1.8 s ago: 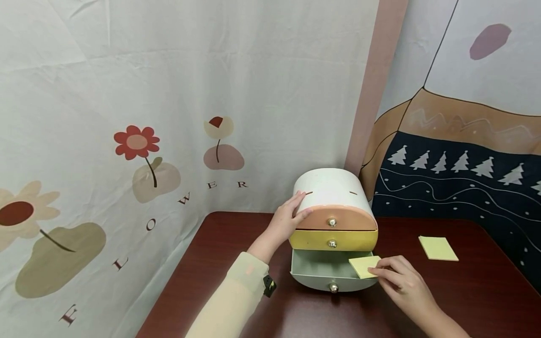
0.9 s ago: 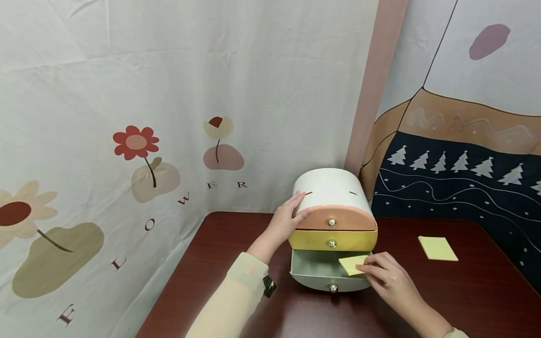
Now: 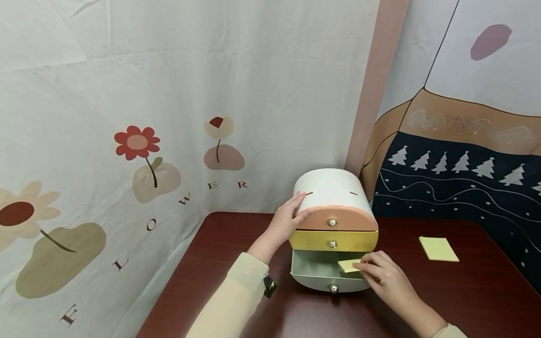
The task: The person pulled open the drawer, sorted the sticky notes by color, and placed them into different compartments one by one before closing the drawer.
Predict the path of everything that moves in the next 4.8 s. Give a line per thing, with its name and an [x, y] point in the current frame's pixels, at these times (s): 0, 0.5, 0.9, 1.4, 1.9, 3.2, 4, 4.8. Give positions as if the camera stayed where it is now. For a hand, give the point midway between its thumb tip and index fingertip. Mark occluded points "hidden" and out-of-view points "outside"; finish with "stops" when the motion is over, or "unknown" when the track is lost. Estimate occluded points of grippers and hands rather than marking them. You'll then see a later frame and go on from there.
yellow sticky note pad: [351, 266] [350, 269] [348, 271] [344, 271] [330, 264] stops
right hand: [350, 270] [347, 273] [348, 276] [346, 275] [350, 271] [408, 241] [428, 239] [440, 254]

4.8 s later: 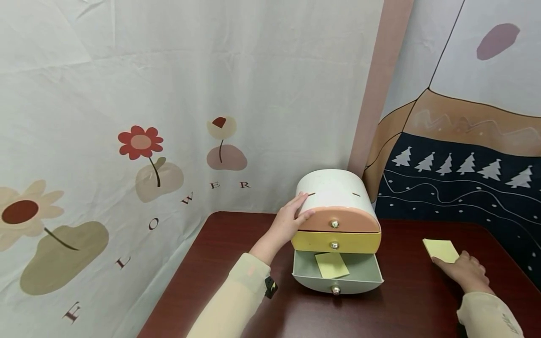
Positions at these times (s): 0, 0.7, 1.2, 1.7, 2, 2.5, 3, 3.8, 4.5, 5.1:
yellow sticky note pad: [441, 251] [441, 249] [441, 250] [440, 251] [439, 251] [436, 249] [428, 247] [422, 248] stops

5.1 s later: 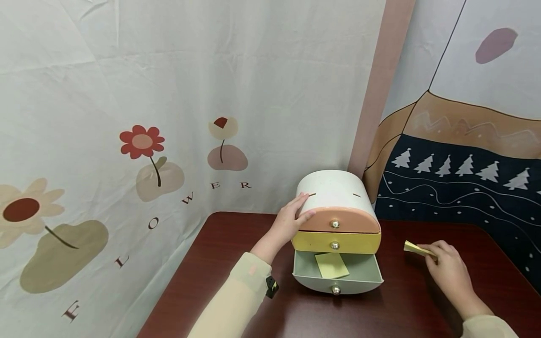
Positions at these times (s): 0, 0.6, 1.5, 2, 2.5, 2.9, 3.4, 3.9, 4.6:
yellow sticky note pad: [418, 250] [418, 252] [410, 255] [400, 259] [386, 264] [373, 266] [360, 268] [353, 267] [347, 274]
right hand: [418, 253] [418, 258] [414, 263] [400, 264] [389, 272] [376, 273] [363, 274] [354, 274] [349, 278]

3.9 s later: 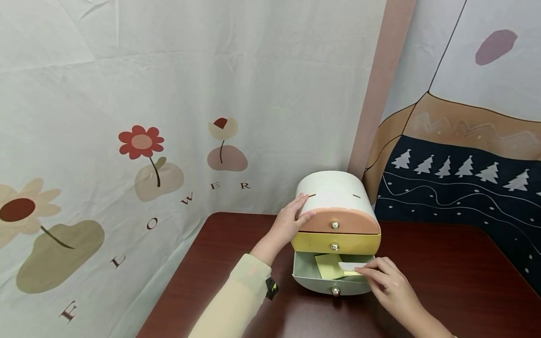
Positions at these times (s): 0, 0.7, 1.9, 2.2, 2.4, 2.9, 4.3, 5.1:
yellow sticky note pad: [353, 269] [347, 276] [342, 276] [339, 275] [337, 272] [336, 265] stops
right hand: [354, 275] [349, 279] [342, 281] [342, 283] [341, 284] [341, 283] [328, 308] [328, 299]

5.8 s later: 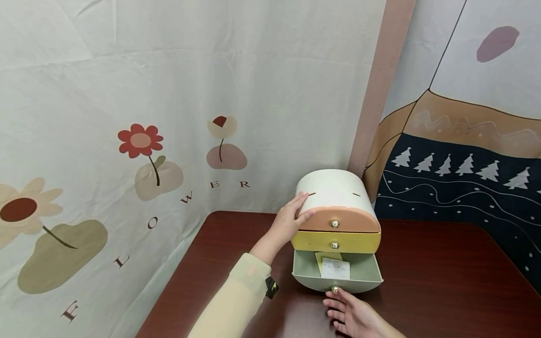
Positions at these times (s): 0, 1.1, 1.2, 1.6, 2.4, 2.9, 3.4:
pale green drawer with knob: [336, 277] [335, 266] [335, 265] [335, 263] [335, 261] stops
right hand: [324, 294] [323, 278] [323, 277] [322, 272] [321, 267] stops

